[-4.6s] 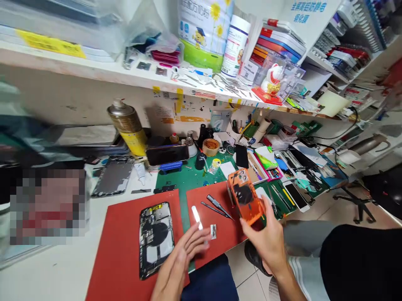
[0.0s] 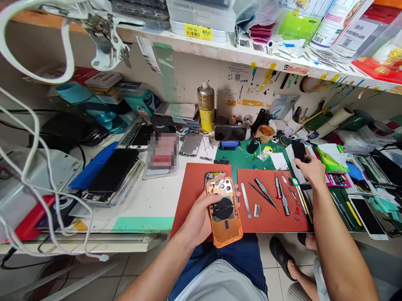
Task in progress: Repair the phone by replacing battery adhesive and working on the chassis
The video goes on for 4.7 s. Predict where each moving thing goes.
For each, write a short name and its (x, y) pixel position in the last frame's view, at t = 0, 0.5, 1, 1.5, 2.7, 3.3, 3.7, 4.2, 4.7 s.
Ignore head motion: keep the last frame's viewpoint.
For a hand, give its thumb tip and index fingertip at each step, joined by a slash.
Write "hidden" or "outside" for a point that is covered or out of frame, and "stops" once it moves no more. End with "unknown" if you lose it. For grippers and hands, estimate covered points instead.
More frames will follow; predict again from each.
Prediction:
orange phone back housing: (224, 211) (227, 210) (226, 209) (229, 220) (226, 221) (224, 222) (229, 221) (231, 221) (224, 221)
black phone screen panel: (300, 153) (302, 155) (302, 155) (301, 155) hidden (276, 214) (256, 212) (260, 218) (240, 220)
left hand: (223, 194)/(221, 174) (235, 201)/(218, 173) (234, 195)/(218, 173) (216, 188)/(225, 180) (211, 189)/(222, 181) (210, 191)/(219, 184) (217, 197)/(222, 182) (230, 213)/(222, 182) (215, 194)/(226, 181)
right hand: (294, 159)/(301, 157) (293, 173)/(296, 169) (279, 202)/(279, 195) (294, 160)/(304, 159) unknown

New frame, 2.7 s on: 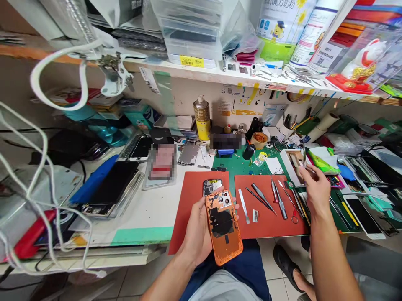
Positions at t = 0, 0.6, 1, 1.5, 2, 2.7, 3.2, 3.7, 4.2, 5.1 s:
orange phone back housing: (224, 227) (223, 228) (228, 227) (230, 227) (222, 226) (230, 227) (231, 226) (232, 226) (233, 229) (235, 236)
black phone screen panel: hidden (271, 217) (253, 216) (256, 222) (236, 224) (233, 226) (234, 225) (233, 225) (233, 227) (233, 234)
left hand: (209, 196)/(220, 188) (209, 198)/(218, 191) (215, 203)/(220, 188) (228, 218)/(220, 189) (213, 200)/(224, 188) (226, 208)/(224, 190) (227, 207)/(228, 190) (226, 206)/(231, 192) (227, 205)/(228, 190) (226, 206)/(234, 199)

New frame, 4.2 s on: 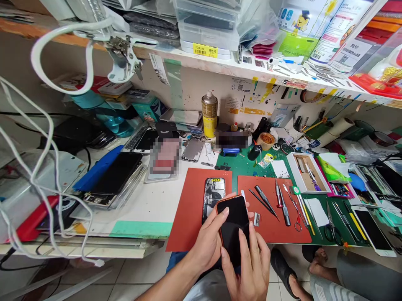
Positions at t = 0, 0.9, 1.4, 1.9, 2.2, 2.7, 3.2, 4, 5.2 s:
orange phone back housing: (234, 232) (235, 239) (232, 239) (233, 236) (232, 223) (232, 221) (230, 222) (239, 228) (237, 228)
black phone screen panel: (236, 232) (235, 239) (232, 239) (233, 236) (231, 223) (230, 221) (228, 222) (239, 228) (235, 229)
left hand: (230, 207)/(231, 190) (229, 207)/(236, 200) (225, 204)/(231, 197) (230, 206)/(234, 199) (235, 205)/(230, 192) (232, 204)/(229, 194) (229, 206)/(226, 198) (232, 203)/(231, 189) (239, 221)/(232, 202)
right hand: (226, 249)/(241, 231) (251, 254)/(244, 252) unknown

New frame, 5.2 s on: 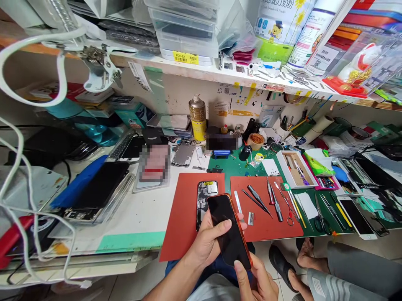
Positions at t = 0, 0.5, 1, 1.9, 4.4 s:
orange phone back housing: (231, 230) (231, 229) (235, 236) (229, 222) (233, 209)
black phone screen panel: (229, 231) (228, 229) (232, 237) (227, 224) (231, 210)
left hand: (231, 222)/(225, 204) (236, 224)/(231, 208) (237, 236)/(230, 203) (234, 216)/(228, 192) (232, 194)/(225, 184)
right hand: (239, 263)/(240, 255) (245, 246)/(237, 235) (253, 234)/(250, 219) (246, 239)/(238, 237) (237, 244)/(245, 223)

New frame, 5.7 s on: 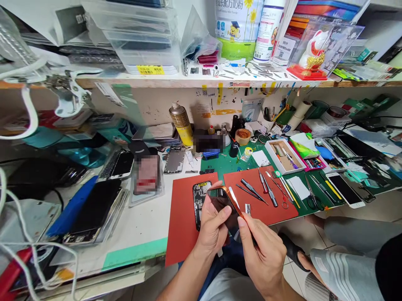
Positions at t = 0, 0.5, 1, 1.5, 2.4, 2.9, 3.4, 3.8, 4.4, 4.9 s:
orange phone back housing: (231, 210) (235, 211) (233, 210) (236, 209) (231, 208) (230, 206) (227, 208) (226, 209) (228, 205) (223, 216)
black phone screen panel: (226, 213) (230, 214) (228, 212) (231, 212) (227, 210) (227, 208) (229, 208) (229, 208) (224, 206) (220, 220)
left hand: (232, 206)/(216, 180) (236, 208)/(220, 184) (234, 203)/(219, 182) (235, 202)/(220, 182) (230, 197)/(222, 181) (228, 193)/(221, 183) (213, 184)/(218, 172) (213, 185)/(218, 174) (213, 193)/(206, 177) (217, 203)/(203, 186)
right hand: (244, 224)/(238, 216) (246, 213)/(236, 214) (243, 214)/(236, 212) (245, 214)/(235, 212) (244, 225)/(234, 218) (242, 223)/(237, 216) (241, 217)/(237, 224) (240, 217)/(236, 223) (239, 223)/(236, 217) (233, 231)/(229, 221)

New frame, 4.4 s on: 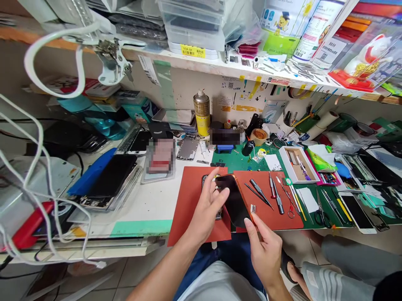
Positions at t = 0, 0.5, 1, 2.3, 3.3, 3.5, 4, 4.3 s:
orange phone back housing: (239, 201) (233, 212) (222, 209) (173, 212) (176, 214) stops
black phone screen panel: (234, 201) (229, 214) (221, 213) (176, 213) (179, 215) stops
left hand: (228, 187)/(220, 170) (231, 197)/(217, 177) (194, 192)/(200, 176) (176, 205)/(181, 180) (179, 213)/(187, 181) (181, 213)/(188, 181) (181, 207)/(187, 180) (180, 208)/(188, 181)
right hand: (247, 222)/(244, 215) (240, 228)/(238, 218) (238, 216)/(236, 215) (181, 219)/(182, 180) (183, 209)/(180, 185) (185, 209)/(180, 185) (185, 208)/(179, 184) (184, 209)/(176, 184)

